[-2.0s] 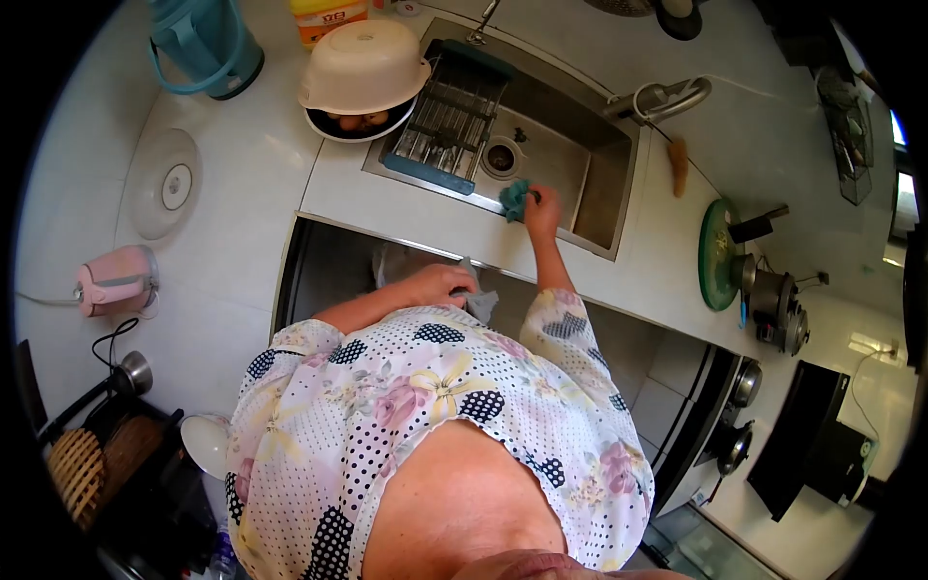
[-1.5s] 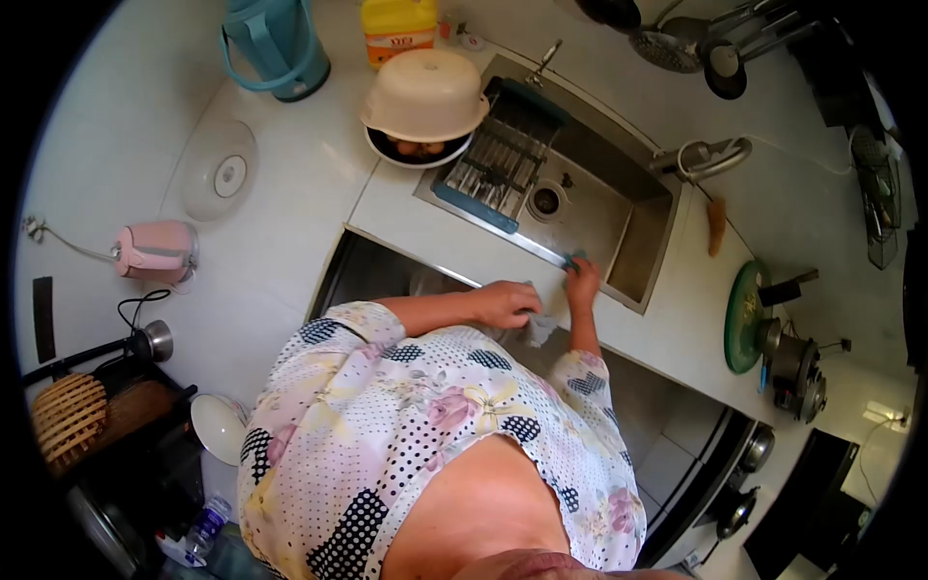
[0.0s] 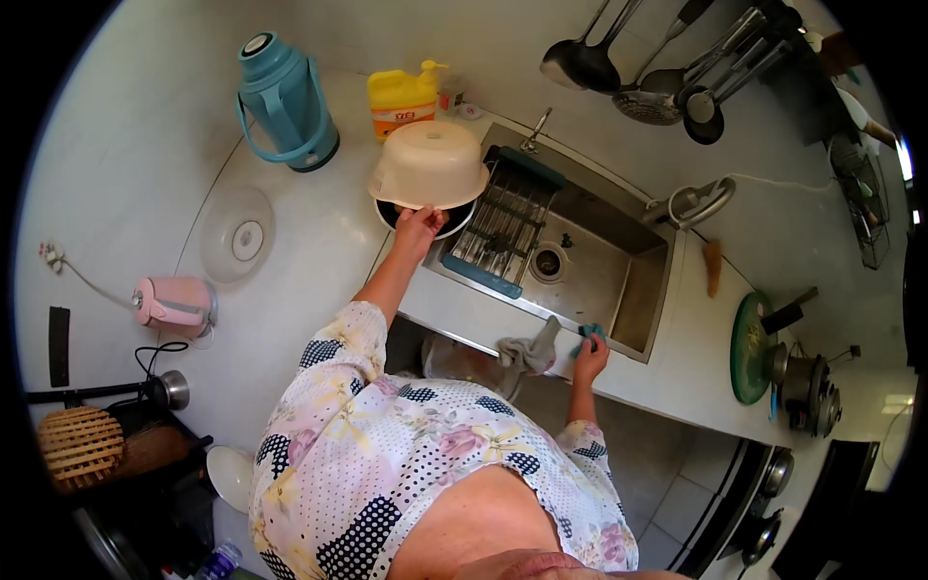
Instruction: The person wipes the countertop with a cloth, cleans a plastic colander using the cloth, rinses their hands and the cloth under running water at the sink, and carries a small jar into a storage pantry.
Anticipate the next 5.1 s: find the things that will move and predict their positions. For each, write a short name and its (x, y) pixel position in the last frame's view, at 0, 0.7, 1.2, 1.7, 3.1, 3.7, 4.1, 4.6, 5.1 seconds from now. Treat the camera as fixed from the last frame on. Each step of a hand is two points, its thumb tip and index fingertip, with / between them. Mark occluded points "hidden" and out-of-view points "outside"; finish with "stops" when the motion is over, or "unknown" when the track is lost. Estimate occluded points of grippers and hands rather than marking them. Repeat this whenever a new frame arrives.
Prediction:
pale pink plastic colander: (429, 165) (528, 211) (533, 229) (454, 217) (554, 263) (555, 244) (576, 234) (557, 229) (575, 290)
teal cloth: (589, 336) (579, 255) (590, 277) (570, 336) (628, 263) (627, 249) (662, 233) (605, 256) (601, 222)
left hand: (430, 204)/(427, 201) (515, 277)/(520, 267) (510, 302)/(514, 292) (447, 281)/(450, 273) (511, 283)/(521, 252) (493, 301)/(505, 242) (530, 312)/(528, 269) (540, 264)/(541, 250) (544, 300)/(551, 288)
right hand: (589, 341)/(593, 335) (573, 262)/(591, 247) (594, 283)/(600, 278) (580, 333)/(584, 329) (630, 279)/(645, 255) (629, 268)/(635, 249) (663, 247)/(672, 227) (609, 277)/(618, 264) (613, 224)/(598, 221)

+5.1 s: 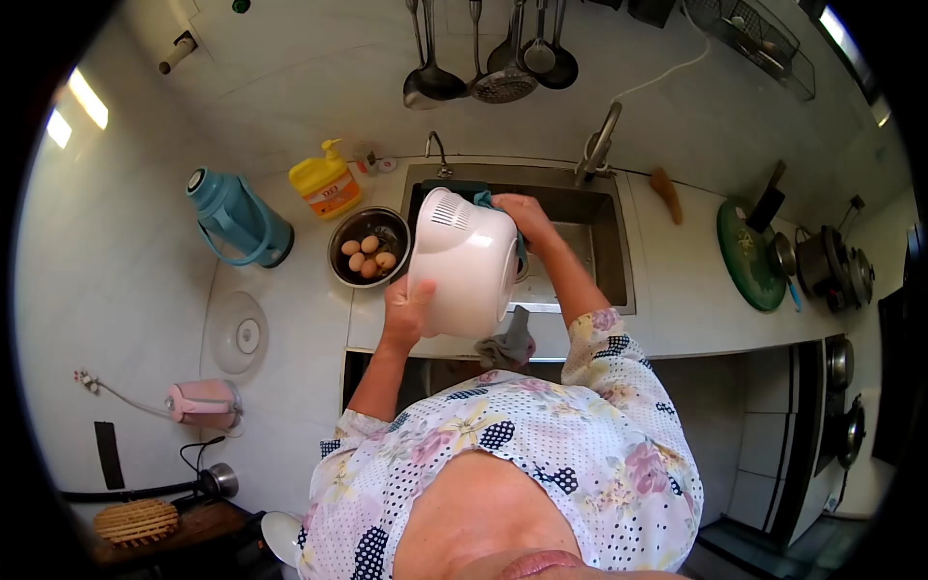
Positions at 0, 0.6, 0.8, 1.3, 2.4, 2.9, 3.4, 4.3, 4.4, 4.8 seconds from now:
pale pink plastic colander: (463, 264) (428, 208) (437, 220) (411, 226) (433, 251) (452, 281) (459, 276) (426, 251) (428, 242) (448, 282)
teal cloth: (487, 202) (513, 194) (513, 171) (465, 189) (445, 201) (457, 198) (444, 208) (415, 234) (412, 255) (467, 208)
left hand: (431, 281)/(443, 271) (378, 241)/(387, 223) (384, 253)/(394, 232) (390, 259)/(393, 242) (422, 267)/(425, 276) (422, 294)/(428, 296) (425, 300)/(424, 305) (419, 276)/(416, 284) (413, 277)/(414, 279) (395, 307)/(411, 300)
right hand: (497, 198)/(487, 202) (517, 209)/(503, 196) (528, 179)/(513, 165) (477, 205)/(471, 183) (466, 219)/(456, 198) (462, 206)/(444, 204) (477, 197)/(469, 205) (428, 261)/(418, 249) (431, 284)/(418, 272) (471, 208)/(461, 204)

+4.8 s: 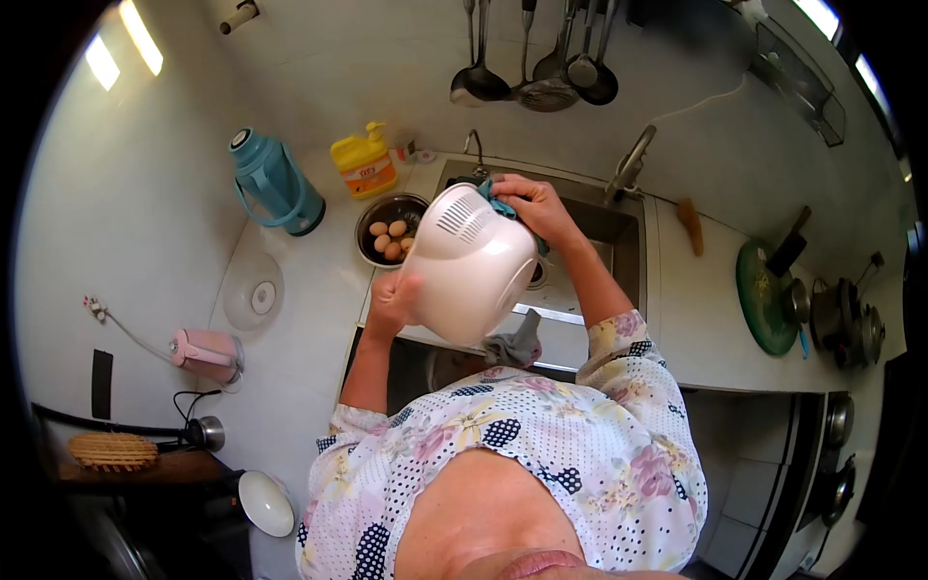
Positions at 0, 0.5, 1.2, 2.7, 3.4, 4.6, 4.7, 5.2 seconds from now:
pale pink plastic colander: (467, 264) (467, 267) (444, 238) (428, 234) (450, 225) (460, 233) (457, 235) (414, 220)
teal cloth: (496, 199) (510, 187) (524, 216) (474, 285) (549, 253) (502, 168) (487, 173) (468, 270)
left hand: (414, 279)/(429, 276) (373, 250)/(405, 226) (364, 244)/(388, 219) (372, 255)/(387, 232) (380, 246)/(398, 221) (412, 273)/(426, 250) (412, 272)/(427, 250) (376, 263)/(391, 247)
right hand: (500, 199)/(490, 194) (533, 193)/(500, 184) (538, 232)/(506, 223) (488, 273)/(476, 267) (560, 248)/(551, 238) (520, 180)/(510, 158) (510, 182)/(496, 161) (491, 276)/(472, 268)

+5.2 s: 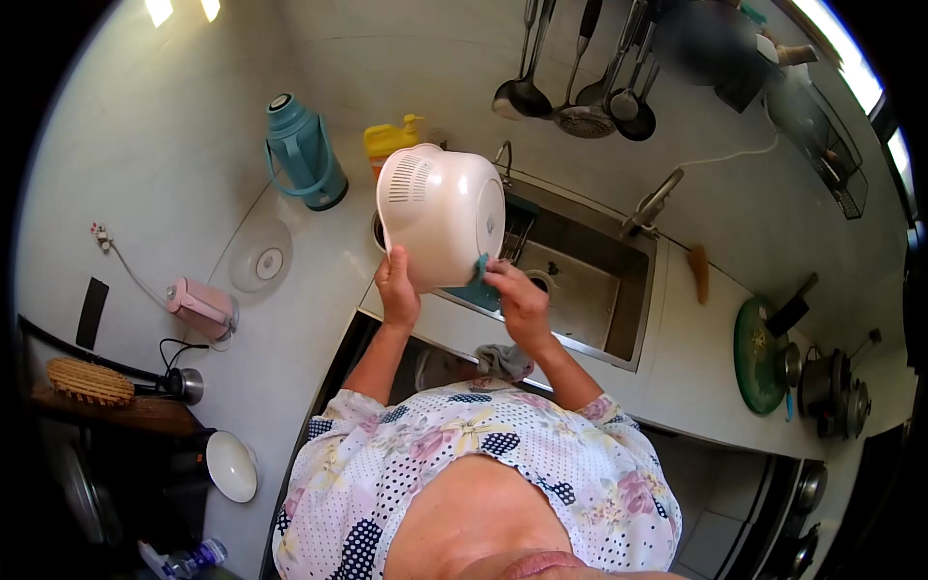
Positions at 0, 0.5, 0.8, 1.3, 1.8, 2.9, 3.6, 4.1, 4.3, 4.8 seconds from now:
pale pink plastic colander: (439, 216) (486, 245) (464, 239) (473, 244) (436, 239) (425, 241) (448, 235) (437, 235) (436, 235) (448, 239)
teal cloth: (483, 274) (502, 209) (499, 277) (494, 216) (452, 263) (515, 277) (460, 263) (501, 259) (507, 252) (479, 263)
left hand: (395, 250)/(412, 238) (451, 272)/(446, 285) (430, 257)/(438, 263) (439, 250)/(457, 248) (382, 237)/(420, 221) (371, 248)/(389, 230) (384, 253)/(411, 235) (408, 271)/(401, 242) (399, 269)/(397, 244) (374, 259)/(397, 231)
right hand: (504, 284)/(488, 273) (519, 219)/(510, 198) (520, 285)/(505, 278) (510, 226)/(504, 213) (475, 260)/(461, 251) (532, 273)/(531, 259) (459, 290)/(452, 278) (511, 270)/(516, 255) (521, 262)/(525, 245) (474, 292)/(466, 281)

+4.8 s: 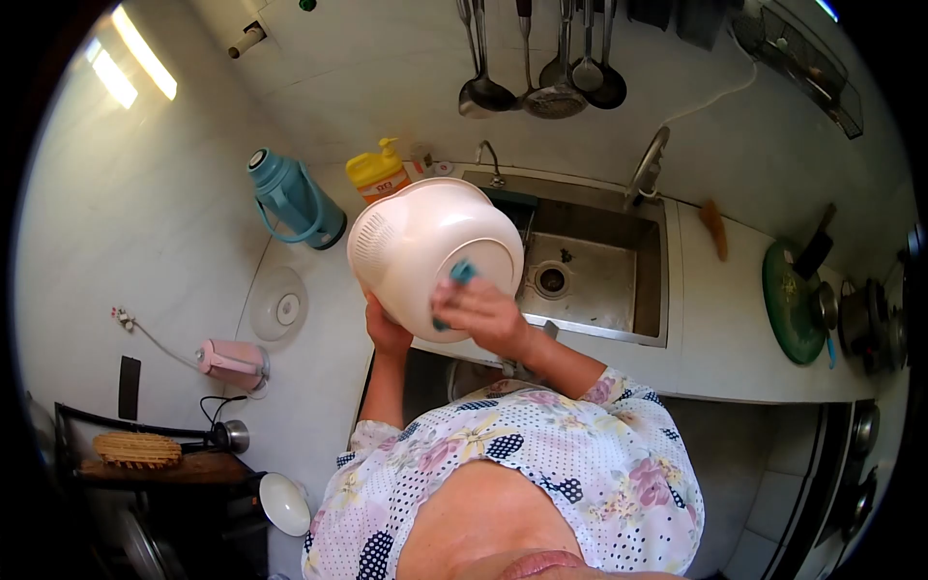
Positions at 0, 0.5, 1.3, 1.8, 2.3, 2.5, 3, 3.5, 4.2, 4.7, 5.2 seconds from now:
pale pink plastic colander: (434, 258) (415, 271) (423, 282) (399, 240) (407, 247) (415, 246) (415, 243) (415, 242) (407, 245) stops
teal cloth: (458, 280) (445, 264) (523, 313) (533, 342) (523, 348) (512, 339) (488, 263) (445, 202) (393, 215) (391, 241) (427, 211)
left hand: (365, 294)/(383, 262) (343, 294)/(363, 259) (371, 307)/(387, 291) (364, 266)/(374, 252) (376, 272)/(385, 269) (385, 276)/(392, 275) stops
right hand: (460, 310)/(448, 302) (465, 288)/(453, 281) (529, 302)/(519, 295) (541, 333)/(536, 324) (530, 335)/(526, 328) (519, 328)/(513, 321) (498, 252)/(494, 238) (446, 192)/(452, 179) (395, 235)/(389, 225) (399, 250)/(389, 244) (424, 217)/(426, 206)

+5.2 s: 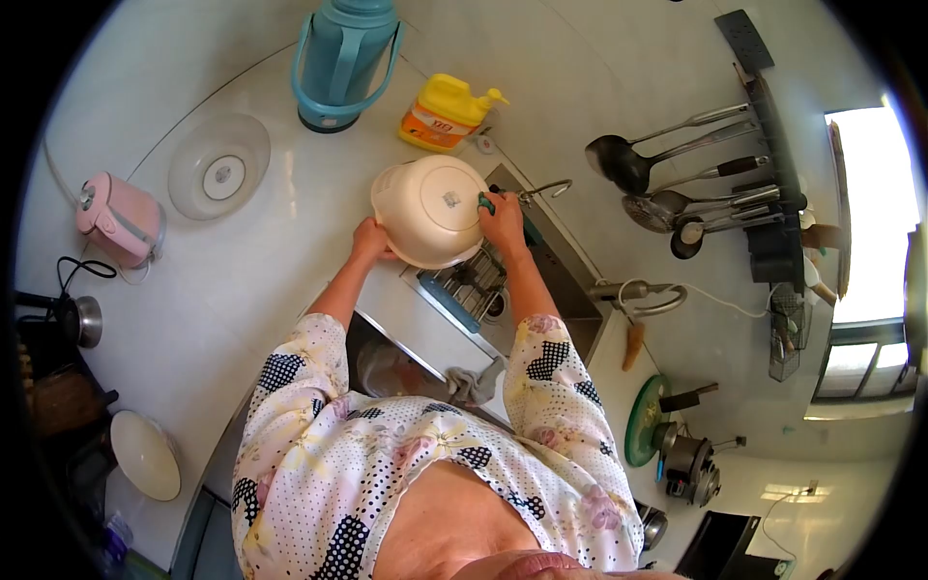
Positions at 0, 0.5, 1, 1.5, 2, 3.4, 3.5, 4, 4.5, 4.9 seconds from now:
pale pink plastic colander: (429, 212) (432, 208) (431, 208) (430, 204) (426, 204) (430, 198) (430, 198) (425, 190) (434, 201) (433, 203)
teal cloth: (487, 203) (476, 244) (444, 225) (515, 310) (459, 201) (506, 307) (498, 280) (442, 249) (467, 339) (483, 343)
right hand: (482, 208)/(488, 195) (473, 242)/(473, 229) (443, 232)/(445, 223) (514, 305)/(518, 302) (465, 209)/(467, 199) (509, 304)/(510, 298) (508, 275)/(509, 269) (438, 265)/(439, 245) (473, 342)/(475, 332) (486, 344)/(488, 335)

